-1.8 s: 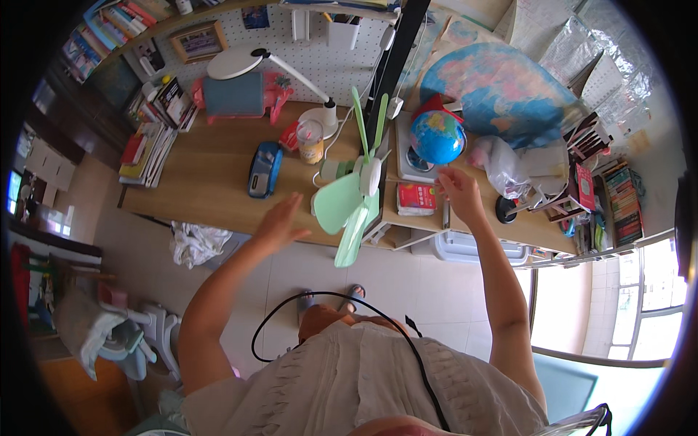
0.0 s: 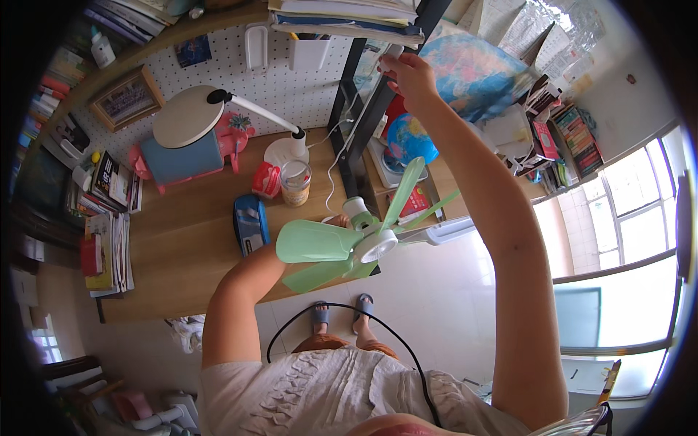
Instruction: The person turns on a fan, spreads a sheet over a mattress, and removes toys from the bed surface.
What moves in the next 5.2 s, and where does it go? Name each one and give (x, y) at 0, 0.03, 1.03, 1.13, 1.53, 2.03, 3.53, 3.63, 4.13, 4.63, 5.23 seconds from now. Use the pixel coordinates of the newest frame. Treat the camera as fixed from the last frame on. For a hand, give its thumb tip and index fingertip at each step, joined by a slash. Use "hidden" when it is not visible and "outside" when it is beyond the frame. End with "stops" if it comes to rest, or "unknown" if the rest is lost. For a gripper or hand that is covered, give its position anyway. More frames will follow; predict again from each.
left hand: (345, 238)/(346, 231) (345, 238)/(346, 231) (335, 238)/(335, 225) (324, 237)/(323, 223) (281, 259)/(279, 253) (312, 357)/(309, 353) (455, 388)/(455, 385) (455, 384)/(455, 380) (466, 416)/(466, 415) outside outside
right hand: (382, 56)/(387, 56) (383, 57)/(388, 57) (521, 143)/(505, 134) (534, 182)/(521, 173) (516, 356)/(514, 352) outside outside outside outside outside outside

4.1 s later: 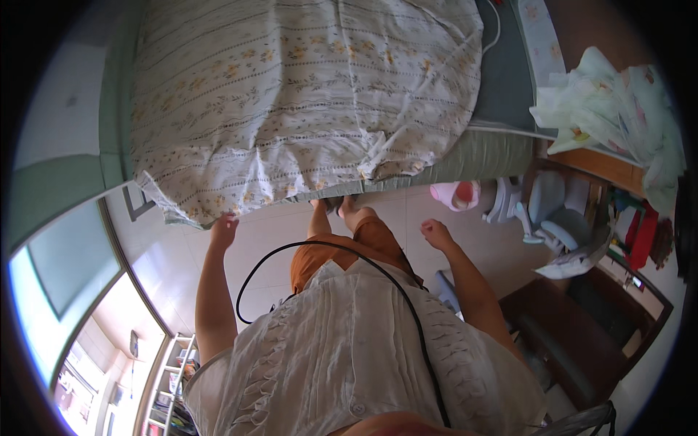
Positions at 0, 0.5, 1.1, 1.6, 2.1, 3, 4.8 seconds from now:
white floral bed sheet: (305, 93) (305, 93) (305, 93) (305, 93) (305, 93) (344, 70) (350, 100)
left hand: (237, 222)/(233, 216) (283, 183)/(282, 174) (368, 168)/(366, 155) (310, 177)/(312, 167) (351, 138)/(356, 126) (377, 103)/(363, 86) (366, 126)/(370, 117)
right hand: (422, 226)/(424, 225) (424, 204)/(426, 200) (502, 171)/(499, 167) (506, 178)/(499, 170) (491, 143)/(516, 103) (512, 93)/(521, 86) (566, 154)/(575, 149)

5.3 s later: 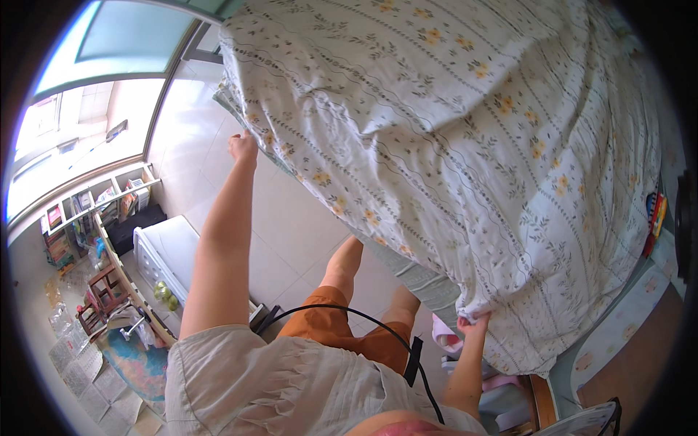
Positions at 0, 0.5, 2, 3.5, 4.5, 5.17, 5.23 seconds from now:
white floral bed sheet: (458, 142) (438, 152) (442, 183) (508, 208) (509, 257) (484, 214) (473, 209)
left hand: (248, 132)/(239, 138) (247, 118)/(243, 123) (341, 231)/(369, 223) (445, 318)/(465, 309) (501, 357)/(524, 350) (439, 305)/(452, 301) (435, 304)/(442, 302)
right hand: (489, 311)/(470, 313) (494, 341)/(492, 334) (446, 343)/(441, 344) (529, 362)/(525, 360) (504, 391)/(500, 390) (551, 342)/(549, 341) (550, 340)/(547, 339)

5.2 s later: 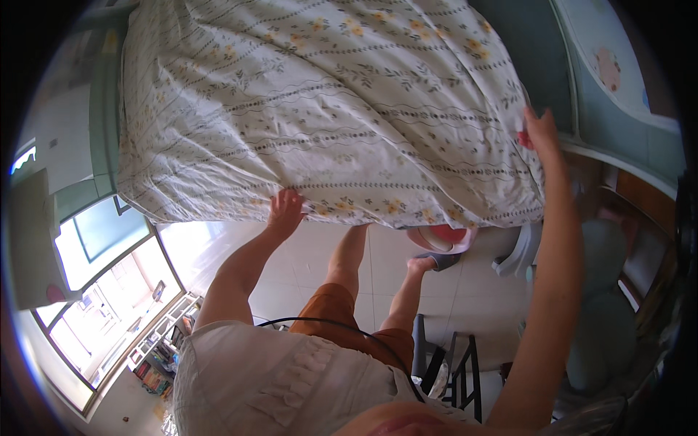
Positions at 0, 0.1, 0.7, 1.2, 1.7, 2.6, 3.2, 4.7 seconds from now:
white floral bed sheet: (322, 109) (309, 117) (321, 106) (284, 96) (284, 96) (261, 121) (259, 121) (258, 57)
left hand: (301, 212)/(304, 197) (297, 214)/(301, 207) (308, 238)/(315, 232) (285, 274)/(293, 266) (243, 287)/(245, 278) (174, 221)/(177, 223) (176, 239)/(180, 240) (168, 185)/(169, 174)
right hand: (523, 107)/(529, 112) (522, 106)/(525, 113) (469, 133)/(479, 103) (441, 325)/(451, 315) (365, 273)/(375, 263) (229, 219)/(232, 216) (196, 143)/(199, 140) (214, 87)/(224, 68)

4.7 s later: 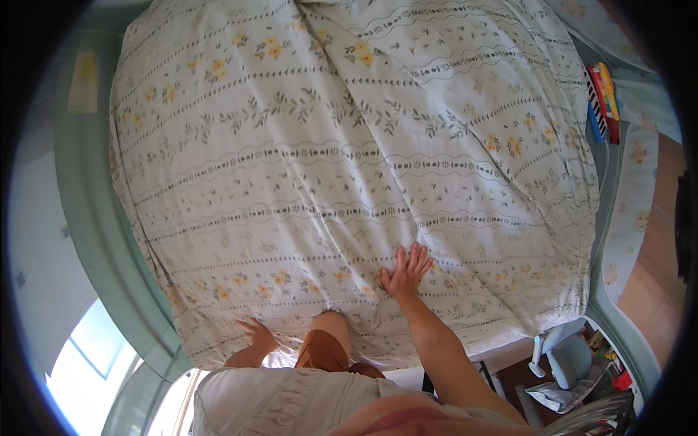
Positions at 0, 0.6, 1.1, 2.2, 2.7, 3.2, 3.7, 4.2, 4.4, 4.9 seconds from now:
white floral bed sheet: (349, 169) (349, 169) (349, 169) (356, 138) (287, 121) (329, 171) (304, 164) (248, 128) (248, 132) (268, 109)
left hand: (270, 341)/(257, 323) (203, 128)/(183, 102) (209, 129)/(193, 102) (214, 130)/(197, 110) (209, 131)/(196, 109) (213, 129)/(199, 115) (215, 127)/(203, 127) (216, 130)/(205, 104) (217, 128)/(207, 101) (218, 131)/(211, 109)
right hand: (383, 268)/(399, 249) (388, 271)/(404, 250) (412, 251)/(422, 232) (571, 14)/(585, 19) outside (217, 88)/(224, 80) (145, 144)/(146, 147) (115, 5)/(111, 4) (130, 9)/(126, 5) (181, 11)/outside

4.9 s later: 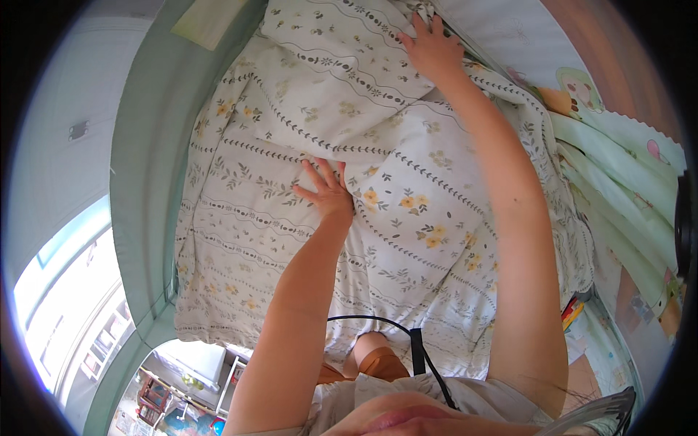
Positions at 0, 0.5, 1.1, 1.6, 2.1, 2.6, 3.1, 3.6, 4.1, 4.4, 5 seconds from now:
white floral bed sheet: (376, 196) (377, 198) (360, 202) (331, 218) (322, 218) (319, 219) (302, 235) (335, 225) (338, 225) (321, 236) (319, 236)
left hand: (333, 194)/(338, 162) (329, 194)/(332, 161) (333, 190)/(338, 156) (342, 189)/(347, 157) (191, 216)/(179, 208) (172, 243)/(171, 246) (180, 260)/(177, 247) (183, 286)/(178, 280) (204, 314)/(200, 310) (161, 309)/(161, 309) (170, 282)/(169, 282)
right hand: (406, 37)/(418, 18) (465, 6)/(477, 2) (441, 23)/(451, 15) (376, 142)/(394, 120) (385, 143)/(399, 123) (390, 142)/(407, 122) (391, 140)/(407, 122) (398, 136)/(415, 119) stops

